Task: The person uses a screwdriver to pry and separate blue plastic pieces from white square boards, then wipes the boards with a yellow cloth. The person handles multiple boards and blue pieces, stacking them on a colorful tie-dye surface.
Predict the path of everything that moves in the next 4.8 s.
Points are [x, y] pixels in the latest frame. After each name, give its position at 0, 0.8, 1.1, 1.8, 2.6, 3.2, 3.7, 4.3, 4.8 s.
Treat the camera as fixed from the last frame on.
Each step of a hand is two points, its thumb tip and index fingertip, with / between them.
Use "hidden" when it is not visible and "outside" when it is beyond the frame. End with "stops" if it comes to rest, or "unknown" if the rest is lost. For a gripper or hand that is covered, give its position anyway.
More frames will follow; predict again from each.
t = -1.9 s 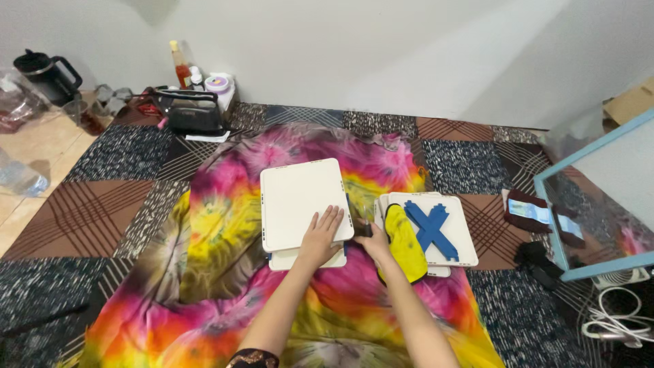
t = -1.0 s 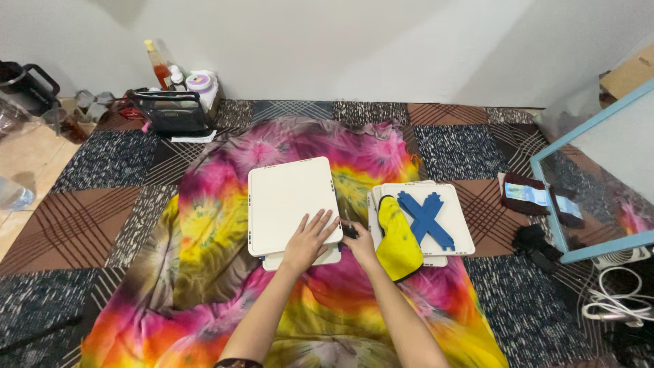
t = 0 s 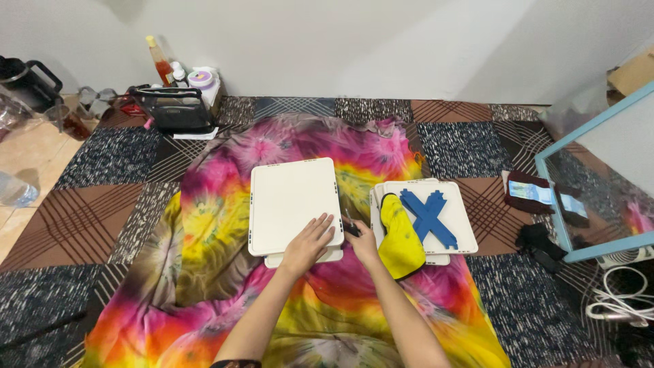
white board rack with blue cross braces: [294, 211] [294, 210] [296, 209] [279, 209] [290, 223] [289, 225] [293, 224] stops
black-handled screwdriver: [350, 228] [351, 228] [349, 214] [326, 217] [318, 218] [324, 222] [326, 224] [332, 230] [330, 232]
left hand: [324, 249]/[333, 230] [333, 253]/[336, 227] [342, 252]/[341, 254] [302, 231]/[317, 225] [292, 225]/[323, 246] [310, 233]/[300, 192] [305, 226]/[296, 191] [319, 175]/[308, 161] [311, 176]/[301, 159]
right hand: [343, 234]/[343, 219] [346, 236]/[344, 220] [346, 212]/[342, 221] [322, 210]/[315, 210] [311, 235]/[314, 214] [313, 238]/[311, 222] [312, 236]/[313, 218] [320, 241]/[317, 225] [317, 245]/[316, 231]

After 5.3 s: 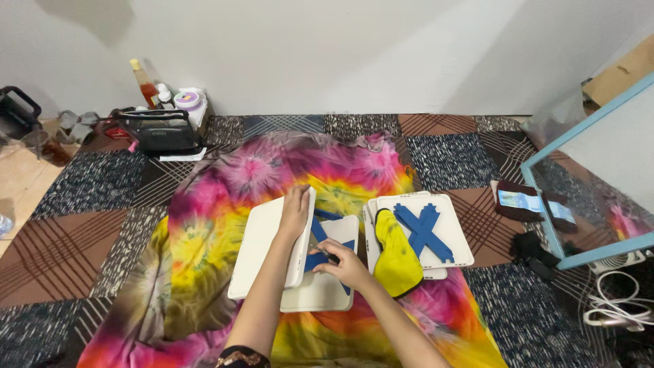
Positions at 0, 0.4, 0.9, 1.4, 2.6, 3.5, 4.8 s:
white board rack with blue cross braces: [291, 252] [291, 252] [285, 253] [287, 255] [293, 267] [291, 261] [298, 260]
black-handled screwdriver: [328, 256] [333, 258] [333, 259] [336, 260] [311, 241] [309, 235] [322, 227]
left hand: [307, 193]/[307, 186] [300, 233]/[303, 218] [306, 247]/[306, 227] [296, 249]/[298, 232] [298, 265]/[287, 240] [297, 244]/[288, 232] [308, 247]/[307, 223]
right hand: [316, 269]/[312, 255] [318, 274]/[315, 253] [323, 271]/[319, 254] [326, 271]/[322, 256] [302, 271]/[299, 231] [297, 253]/[305, 224] [314, 252]/[319, 214]

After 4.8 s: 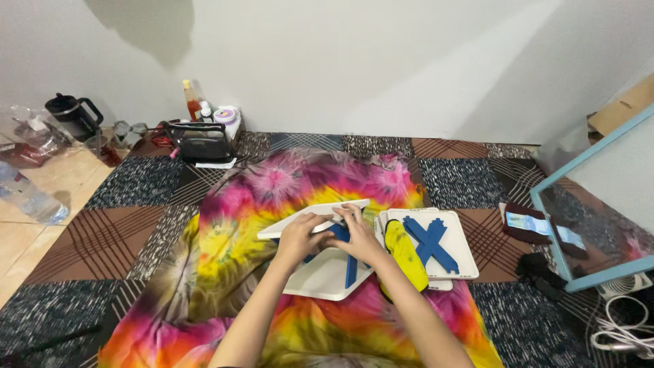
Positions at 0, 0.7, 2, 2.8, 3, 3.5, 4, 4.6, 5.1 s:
white board rack with blue cross braces: [319, 248] [320, 253] [307, 261] [298, 253] [301, 245] [291, 258] [288, 250] [271, 234] [285, 238]
black-handled screwdriver: [340, 222] [350, 218] [329, 238] [337, 247] [344, 271] [355, 266] [345, 248] [291, 224] [325, 230]
left hand: [328, 236]/[328, 216] [290, 242]/[297, 227] [318, 255]/[299, 240] [321, 263]/[313, 247] [305, 272]/[304, 257] [313, 320]/[299, 281] [313, 272]/[316, 245] [278, 232]/[274, 212] [304, 254]/[300, 233]
right hand: [332, 243]/[338, 211] [345, 227]/[344, 208] [321, 243]/[315, 228] [325, 242]/[326, 249] [335, 282]/[331, 281] [347, 272]/[347, 276] [334, 252]/[346, 235] [279, 229]/[288, 210] [317, 239]/[317, 219]

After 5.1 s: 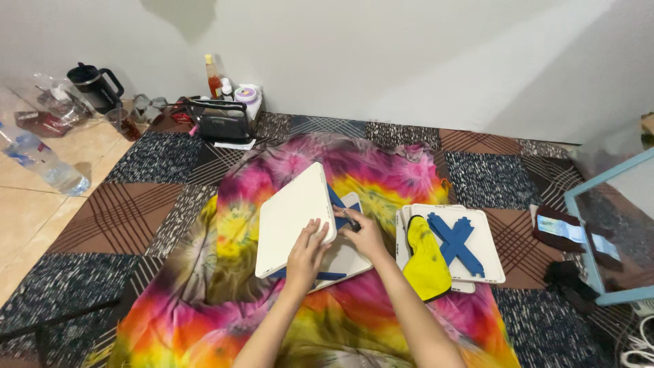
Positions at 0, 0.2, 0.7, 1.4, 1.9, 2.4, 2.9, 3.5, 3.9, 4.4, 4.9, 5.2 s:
white board rack with blue cross braces: [309, 227] [313, 226] [313, 229] [316, 231] [321, 234] [321, 235] [333, 240] [340, 233] [332, 243] stops
black-handled screwdriver: [349, 222] [362, 227] [360, 226] [366, 233] [378, 242] [378, 242] [395, 254] [332, 207] [320, 208] [325, 210] [322, 209] [319, 211]
left hand: [329, 246]/[326, 224] [349, 254]/[343, 228] [343, 246]/[343, 222] [357, 258]/[357, 234] [362, 267]/[365, 245] [362, 267]/[366, 247] [366, 285]/[383, 266] [302, 232]/[302, 212] [290, 224]/[294, 212] [289, 222]/[294, 209] [292, 222]/[296, 209] [313, 227]/[300, 212]
right hand: [340, 230]/[342, 210] [354, 238]/[352, 221] [351, 233]/[353, 215] [361, 238]/[361, 223] [372, 248]/[371, 230] [372, 249]/[371, 231] [385, 261]/[384, 245] [324, 217]/[330, 201] [312, 221]/[318, 206] [315, 220]/[323, 205] [314, 219]/[321, 205] [315, 223]/[318, 200]

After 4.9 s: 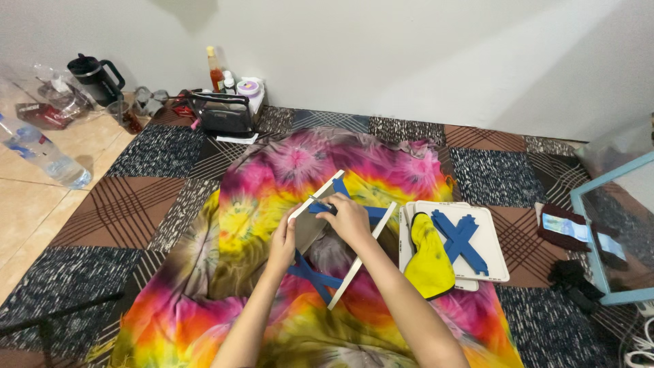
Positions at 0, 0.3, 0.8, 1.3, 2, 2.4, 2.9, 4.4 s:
white board rack with blue cross braces: [335, 240] [335, 242] [336, 241] [336, 245] [339, 246] [339, 246] [337, 246] [353, 226]
black-handled screwdriver: [325, 205] [322, 208] [322, 209] [344, 193] [343, 190] [344, 192] [344, 194] [408, 250]
left hand: [295, 219]/[299, 206] [316, 224]/[303, 208] [310, 219]/[305, 209] [325, 206]/[317, 196] [326, 201]/[318, 204] [326, 201]/[319, 204] [327, 204]/[320, 206] [370, 266]/[369, 237]
right hand: [317, 216]/[325, 202] [318, 220]/[321, 197] [315, 225]/[317, 201] [329, 201]/[342, 190] [336, 190]/[338, 194] [336, 192]/[336, 196] [336, 195]/[336, 197] [388, 243]/[392, 243]

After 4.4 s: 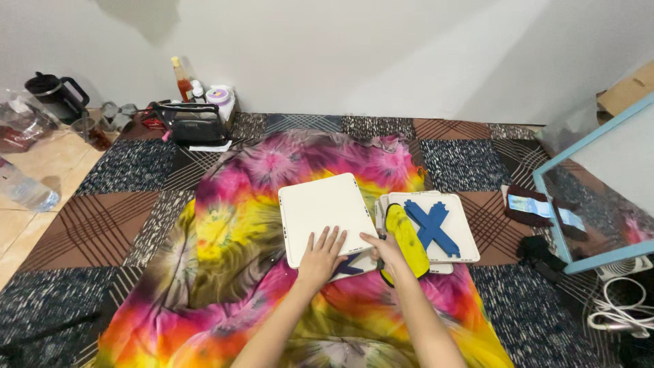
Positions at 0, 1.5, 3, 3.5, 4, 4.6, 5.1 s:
white board rack with blue cross braces: [328, 222] [332, 227] [336, 228] [335, 224] [335, 227] [340, 224] [341, 226]
black-handled screwdriver: [382, 240] hidden hidden [378, 180] [359, 172] [302, 174] [294, 183]
left hand: [347, 258]/[344, 231] [307, 207]/[290, 192] [316, 205]/[283, 193] [317, 205]/[282, 192] [316, 206]/[283, 196] [317, 211]/[293, 211] [318, 214]/[292, 212]
right hand: [363, 235]/[367, 235] [361, 197]/[371, 204] [373, 192]/[390, 199] [369, 166]/[371, 186] [351, 165]/[353, 176] [291, 164]/[300, 179] [281, 176]/[289, 189]

